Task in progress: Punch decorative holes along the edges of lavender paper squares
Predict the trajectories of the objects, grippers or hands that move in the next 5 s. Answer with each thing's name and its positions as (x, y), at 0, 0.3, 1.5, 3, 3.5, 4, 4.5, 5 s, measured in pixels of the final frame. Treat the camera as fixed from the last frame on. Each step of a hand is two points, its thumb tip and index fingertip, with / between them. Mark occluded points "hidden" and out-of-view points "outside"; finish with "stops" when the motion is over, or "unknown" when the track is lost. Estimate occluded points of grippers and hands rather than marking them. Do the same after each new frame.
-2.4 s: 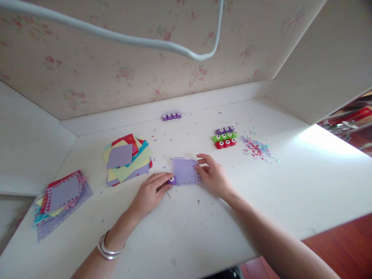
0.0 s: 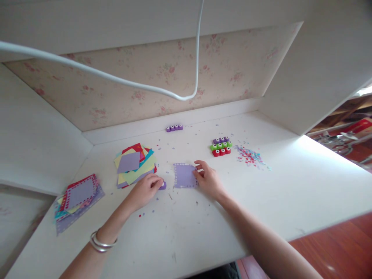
lavender paper square with punched border: (185, 176) (186, 177) (186, 184) (78, 195) stops
plain lavender paper square: (129, 162) (129, 162) (129, 162) (129, 162) (129, 162) (130, 163) (128, 163) (143, 172)
small purple craft punch: (163, 185) (158, 183) (211, 142) stops
left hand: (163, 181)/(164, 186) (162, 184)/(163, 180) (205, 138)/(210, 137) (68, 196)/(63, 195) (99, 184)/(102, 177) (124, 174)/(126, 165) (124, 174)/(129, 170) (133, 175)/(134, 171)
right hand: (195, 172)/(194, 164) (196, 172)/(194, 164) (198, 176)/(192, 167) (182, 185)/(182, 180) (181, 187)/(181, 183) (182, 187)/(180, 186) (182, 188)/(180, 187) (183, 180)/(186, 196)

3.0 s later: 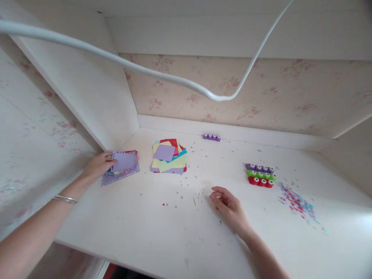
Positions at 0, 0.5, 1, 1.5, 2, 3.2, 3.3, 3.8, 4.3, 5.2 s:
plain lavender paper square: (164, 153) (164, 153) (165, 152) (165, 152) (183, 166) (203, 195) stops
small purple craft punch: (219, 139) (219, 139) (219, 139) (219, 139) (219, 139) (219, 139) (219, 139) (219, 139) (218, 139) (220, 180)
left hand: (120, 159)/(115, 156) (144, 160)/(146, 155) (161, 160)/(164, 153) (161, 160)/(165, 158) (178, 166)/(177, 163) (195, 198)/(198, 195) (196, 199)/(199, 194) (196, 204)/(200, 190) (195, 201)/(198, 188) (196, 199)/(198, 185)
right hand: (213, 195)/(212, 190) (212, 197)/(210, 192) (212, 198)/(209, 195) (212, 199)/(209, 196) (216, 191)/(214, 208) (222, 184)/(222, 180) (222, 182)/(220, 179) (215, 140)/(216, 135) (218, 139)/(216, 135) (220, 179)/(220, 176)

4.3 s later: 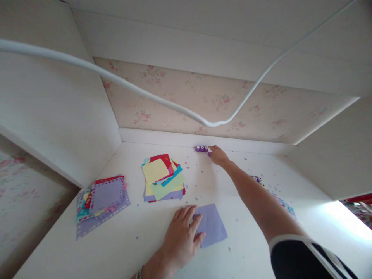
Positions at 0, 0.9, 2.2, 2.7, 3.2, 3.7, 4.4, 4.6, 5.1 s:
small purple craft punch: (210, 150) (223, 201) (222, 206) (221, 208) (220, 208) stops
left hand: (205, 234)/(204, 217) (204, 232)/(203, 213) (199, 225)/(202, 210) (197, 222)/(202, 211) (200, 224)/(201, 210) (201, 226)/(202, 211) (202, 229)/(204, 215) stops
right hand: (211, 153)/(208, 147) (226, 203)/(224, 198) (228, 205)/(221, 202) (227, 209)/(221, 204) (226, 210)/(220, 204) (225, 211)/(219, 205) stops

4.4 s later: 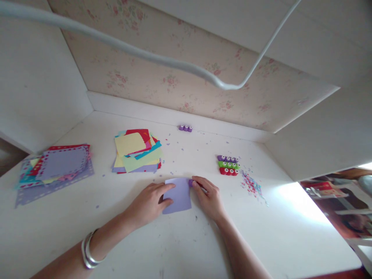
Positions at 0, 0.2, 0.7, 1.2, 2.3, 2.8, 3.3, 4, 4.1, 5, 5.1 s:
plain lavender paper square: (177, 195) (177, 196) (177, 197) (179, 198) (179, 200) stops
small purple craft punch: (191, 183) (191, 182) (190, 183) (190, 184) (189, 185) (189, 186) (189, 186) (197, 186) (196, 185) (236, 154) (234, 154)
left hand: (171, 200)/(176, 187) (170, 201)/(175, 187) (171, 202)/(176, 187) (173, 203)/(176, 189) (175, 205)/(179, 197) (175, 205)/(177, 197) (175, 205)/(178, 198) (174, 205)/(178, 197) (174, 205)/(178, 197) stops
right hand: (195, 183)/(191, 179) (195, 184)/(191, 179) (195, 184)/(191, 179) (195, 183)/(189, 180) (192, 184)/(189, 182) (190, 183)/(188, 180) (188, 184)/(186, 181) (201, 179)/(200, 176) (197, 185)/(197, 182) (239, 153)/(236, 153) (237, 154)/(234, 153)

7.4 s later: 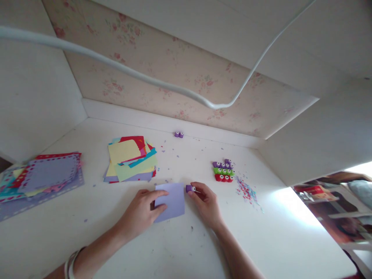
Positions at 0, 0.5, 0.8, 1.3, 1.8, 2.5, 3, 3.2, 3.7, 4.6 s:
plain lavender paper square: (170, 201) (170, 203) (170, 203) (171, 205) (172, 206) (176, 202) (180, 197) (183, 191) (182, 191) (179, 191)
small purple craft punch: (189, 189) (188, 190) (188, 191) (187, 191) (193, 187) (162, 205) (155, 202) (154, 205) (159, 198) (161, 199)
right hand: (190, 193)/(191, 186) (189, 195)/(189, 188) (189, 195)/(189, 188) (188, 195)/(188, 189) (195, 190)/(194, 184) (187, 198)/(183, 191) (184, 198)/(184, 181) (188, 189)/(189, 192) (188, 192)/(185, 192) (186, 193)/(183, 194)

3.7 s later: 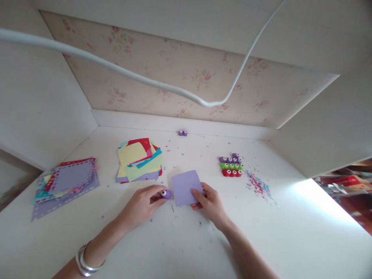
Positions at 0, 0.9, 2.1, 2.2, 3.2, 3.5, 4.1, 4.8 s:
plain lavender paper square: (187, 188) (185, 188) stops
small purple craft punch: (166, 195) (167, 196) (170, 199) (170, 198) (171, 199) (171, 199) (157, 191) (209, 156)
left hand: (165, 198)/(169, 191) (167, 201)/(171, 192) (169, 201)/(173, 195) (169, 201)/(173, 195) (173, 194)/(174, 198) (172, 194)/(170, 200) (159, 188)/(161, 190) (211, 155)/(213, 154)
right hand: (193, 189)/(191, 188) (192, 190)/(189, 190) (186, 200)/(183, 190) (186, 200)/(182, 190) (186, 200)/(182, 190) (186, 200)/(182, 190) (189, 199)/(184, 189) (189, 198)/(185, 189)

